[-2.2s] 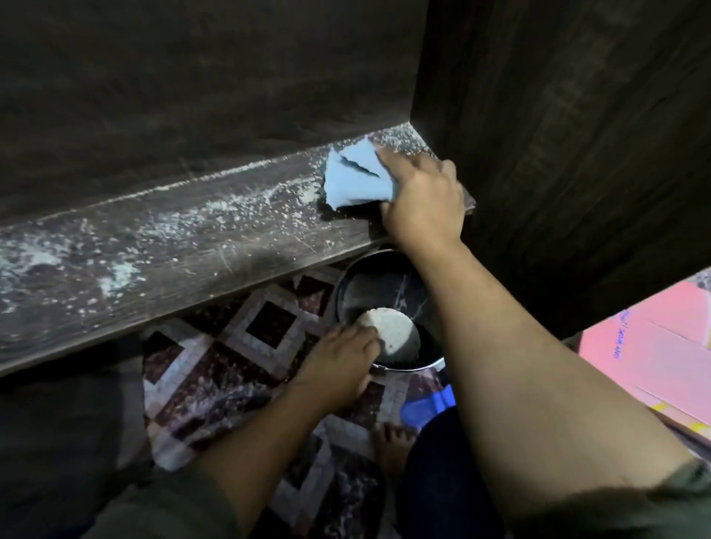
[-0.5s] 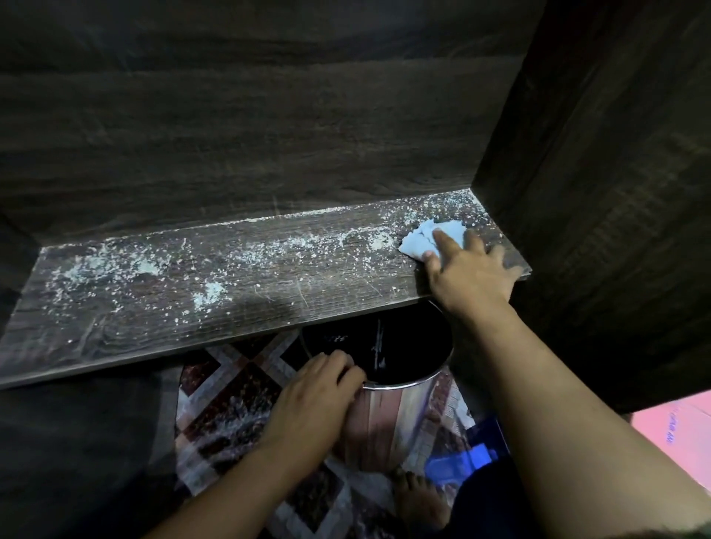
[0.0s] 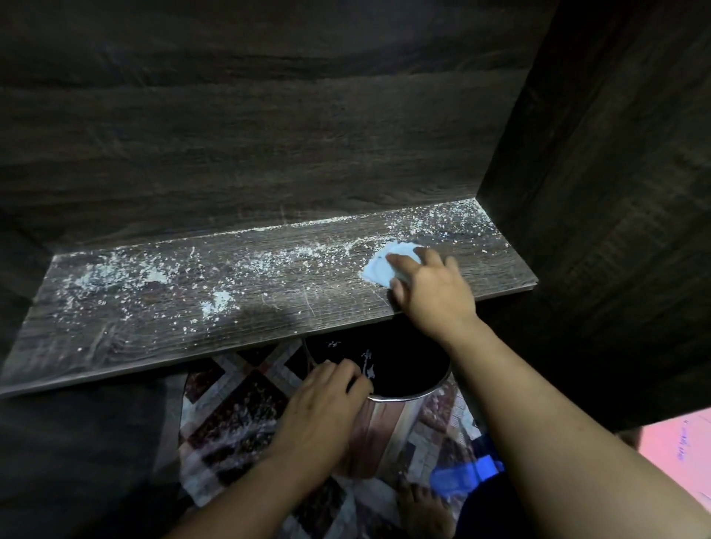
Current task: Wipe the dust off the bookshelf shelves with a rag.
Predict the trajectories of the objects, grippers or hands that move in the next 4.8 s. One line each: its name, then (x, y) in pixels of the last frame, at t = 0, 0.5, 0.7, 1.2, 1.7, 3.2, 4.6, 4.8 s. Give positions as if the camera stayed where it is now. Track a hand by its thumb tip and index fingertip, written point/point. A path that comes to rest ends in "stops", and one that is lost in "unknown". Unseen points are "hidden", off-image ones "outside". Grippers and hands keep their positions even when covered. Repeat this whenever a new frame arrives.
light blue rag: (390, 262) (463, 242) (414, 252) (439, 245) (474, 230) (423, 258) (407, 272) (416, 226)
pink striped waste bin: (379, 395) (386, 393) (388, 389) (387, 390) (388, 387) (379, 391) (377, 411) (371, 414)
left hand: (350, 425)/(362, 402) (354, 423)/(368, 396) (358, 419)/(372, 392) (354, 418)/(368, 391) (359, 408)/(371, 388) (347, 400)/(368, 383) (338, 423)/(357, 408) (344, 398)/(366, 389)
right hand: (395, 276)/(391, 249) (446, 265)/(457, 237) (418, 277)/(412, 243) (435, 270)/(436, 239) (465, 256)/(471, 226) (425, 284)/(421, 255) (430, 283)/(407, 264) (429, 245)/(416, 223)

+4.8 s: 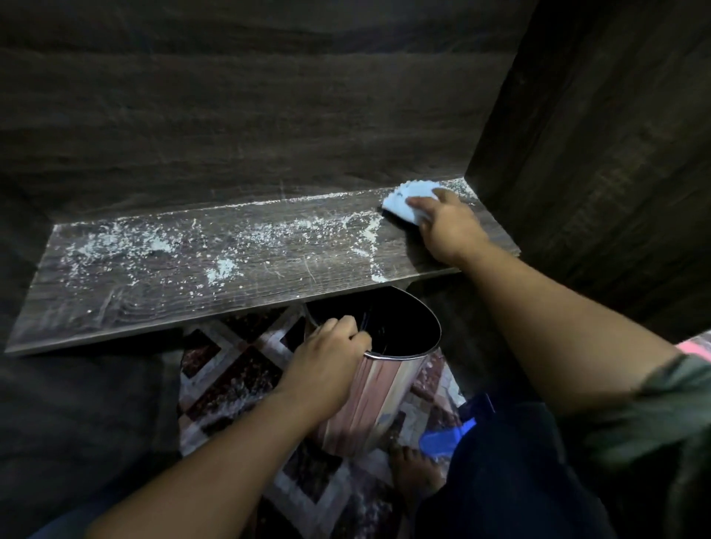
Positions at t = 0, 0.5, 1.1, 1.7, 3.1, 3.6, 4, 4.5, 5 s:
light blue rag: (410, 200) (400, 234) (403, 230) (442, 212) (402, 212) (416, 174) (395, 213) (462, 203) (415, 236)
pink striped waste bin: (370, 369) (371, 367) (375, 364) (380, 359) (384, 357) (387, 354) (380, 353) (380, 357) (385, 360)
left hand: (344, 356)/(365, 347) (345, 356)/(366, 345) (351, 352)/(369, 343) (355, 342)/(380, 330) (353, 377)/(370, 354) (360, 364)/(372, 349) (355, 363)/(365, 347) (351, 380)/(366, 359) (361, 363)/(377, 354)
right hand: (422, 217)/(409, 197) (410, 262)/(398, 237) (420, 251)/(402, 230) (457, 235)/(442, 214) (418, 232)/(402, 214) (420, 198)/(414, 173) (413, 230)/(394, 219) (460, 226)/(460, 205) (433, 266)/(413, 244)

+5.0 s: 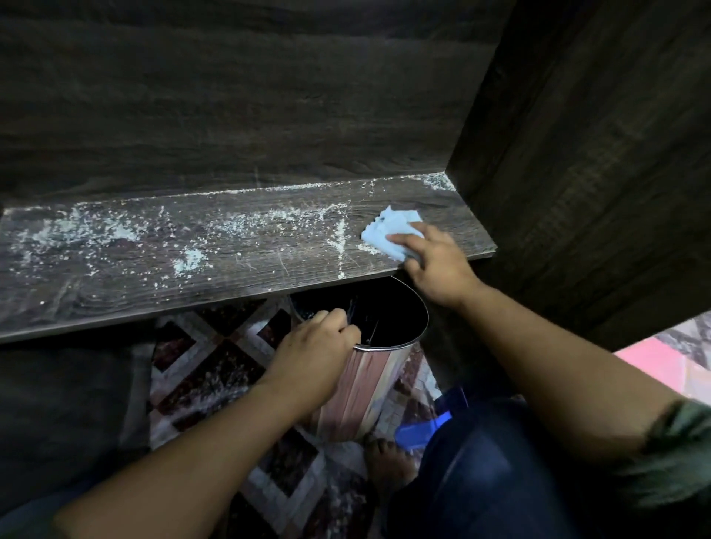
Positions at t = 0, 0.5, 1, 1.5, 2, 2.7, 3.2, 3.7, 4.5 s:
light blue rag: (392, 230) (378, 265) (370, 238) (379, 224) (372, 263) (352, 209) (375, 207) (350, 210) (423, 180)
pink striped waste bin: (358, 356) (353, 362) (339, 373) (330, 377) (321, 377) (327, 374) (327, 373) (334, 372) (361, 355)
left hand: (334, 358)/(350, 349) (326, 376)/(343, 358) (313, 362)/(336, 355) (303, 363)/(327, 356) (291, 366)/(314, 359) (311, 358)/(332, 345) (311, 355)/(329, 348) (317, 355)/(336, 348) (345, 335)/(363, 326)
right hand: (409, 261)/(390, 238) (405, 273)/(379, 263) (383, 269)/(365, 242) (398, 248)/(380, 227) (390, 273)/(369, 266) (363, 232)/(352, 214) (396, 226)/(378, 188) (354, 222)/(350, 203) (421, 189)/(423, 172)

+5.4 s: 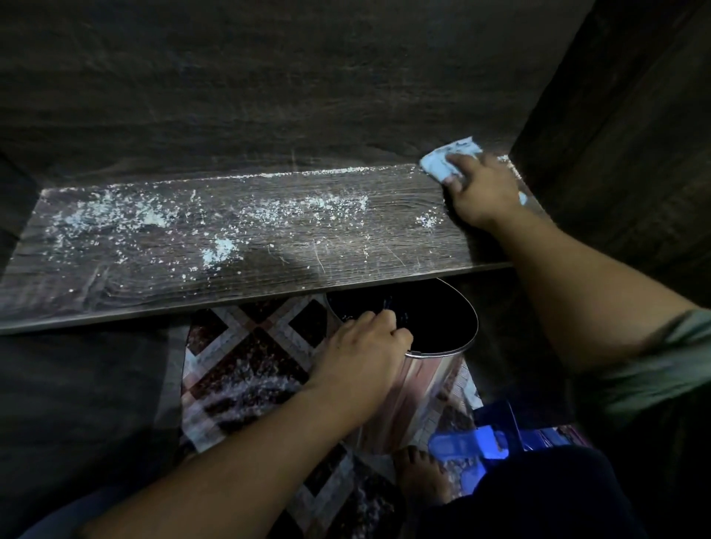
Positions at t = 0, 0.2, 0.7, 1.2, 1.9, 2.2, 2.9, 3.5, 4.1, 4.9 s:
light blue rag: (450, 159) (414, 196) (488, 154) (470, 153) (421, 212) (411, 232) (411, 182) (404, 266) (399, 240) (432, 182)
pink striped waste bin: (399, 363) (397, 362) (395, 363) (397, 364) (383, 380) (380, 380) (377, 374) (374, 385) (375, 379) (388, 357)
left hand: (384, 343)/(405, 331) (385, 344)/(403, 332) (385, 340)/(403, 327) (390, 348)/(402, 337) (364, 366)/(388, 355) (364, 364)/(385, 356) (367, 362)/(383, 353) (358, 377)/(376, 365) (358, 361)/(380, 347) (377, 342)/(399, 322)
right hand: (447, 175)/(451, 153) (424, 214)/(412, 189) (470, 167)/(482, 155) (480, 169)/(477, 148) (426, 234)/(422, 205) (419, 256)/(410, 227) (414, 202)/(411, 177) (424, 275)/(398, 259) (413, 262)/(393, 243) (443, 199)/(432, 171)

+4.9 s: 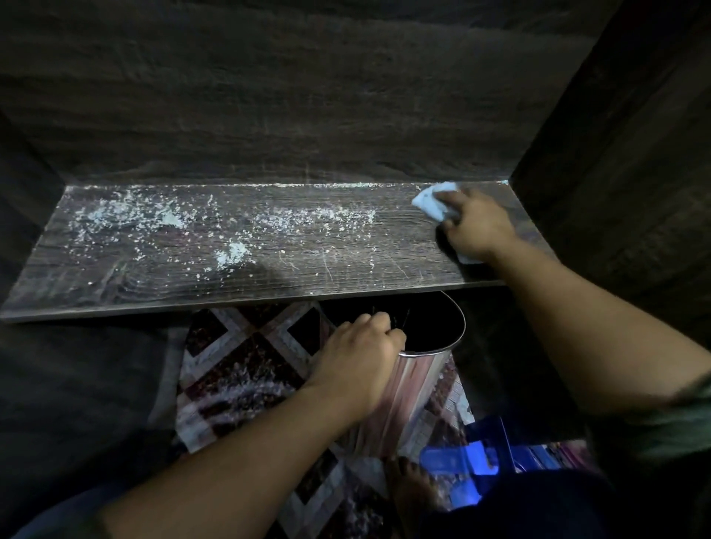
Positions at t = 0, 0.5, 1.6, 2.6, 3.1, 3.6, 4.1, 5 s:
light blue rag: (437, 201) (489, 176) (515, 148) (476, 184) (482, 178) (437, 145) (424, 188) (495, 198)
right hand: (446, 217)/(437, 191) (463, 192)/(498, 169) (480, 185)/(523, 150) (470, 199)/(479, 178) (468, 197)/(492, 173) (448, 173)/(449, 134) (445, 184)/(428, 176) (486, 221)/(495, 197)

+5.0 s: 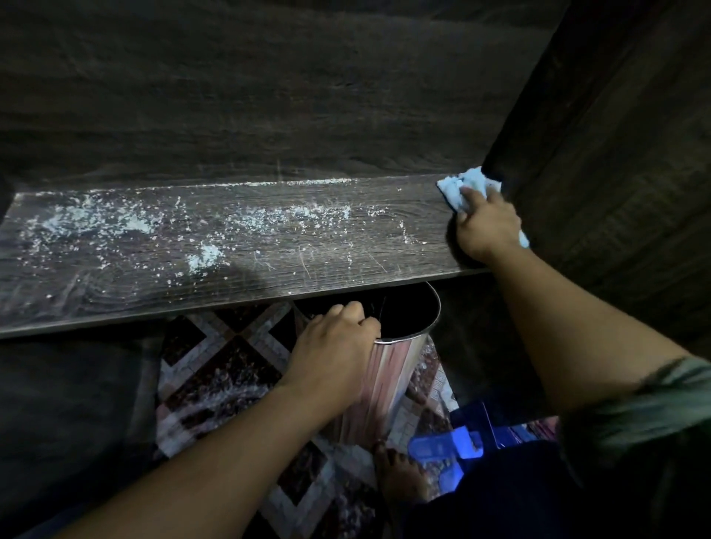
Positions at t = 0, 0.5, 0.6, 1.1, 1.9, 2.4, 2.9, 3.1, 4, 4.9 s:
light blue rag: (467, 189) (412, 182) (409, 181) (387, 215) (418, 220) (403, 246) (361, 174) (363, 179) (404, 190) (387, 227)
pink striped waste bin: (367, 353) (360, 366) (359, 365) (359, 374) (353, 385) (358, 372) (351, 367) (347, 371) (346, 372) (343, 388)
left hand: (363, 340)/(381, 322) (355, 347)/(372, 330) (355, 349)/(371, 332) (347, 354)/(370, 341) (332, 360)/(362, 350) (344, 353)/(368, 340) (344, 345)/(359, 334) (337, 351)/(357, 338) (342, 356)/(357, 343) (328, 370)/(354, 355)
right hand: (459, 212)/(466, 188) (418, 201)/(421, 169) (411, 194)/(413, 176) (394, 235)/(386, 212) (426, 249)/(415, 221) (413, 266)/(402, 241) (362, 191)/(359, 170) (361, 193)/(358, 179) (402, 205)/(404, 186) (396, 255)/(384, 223)

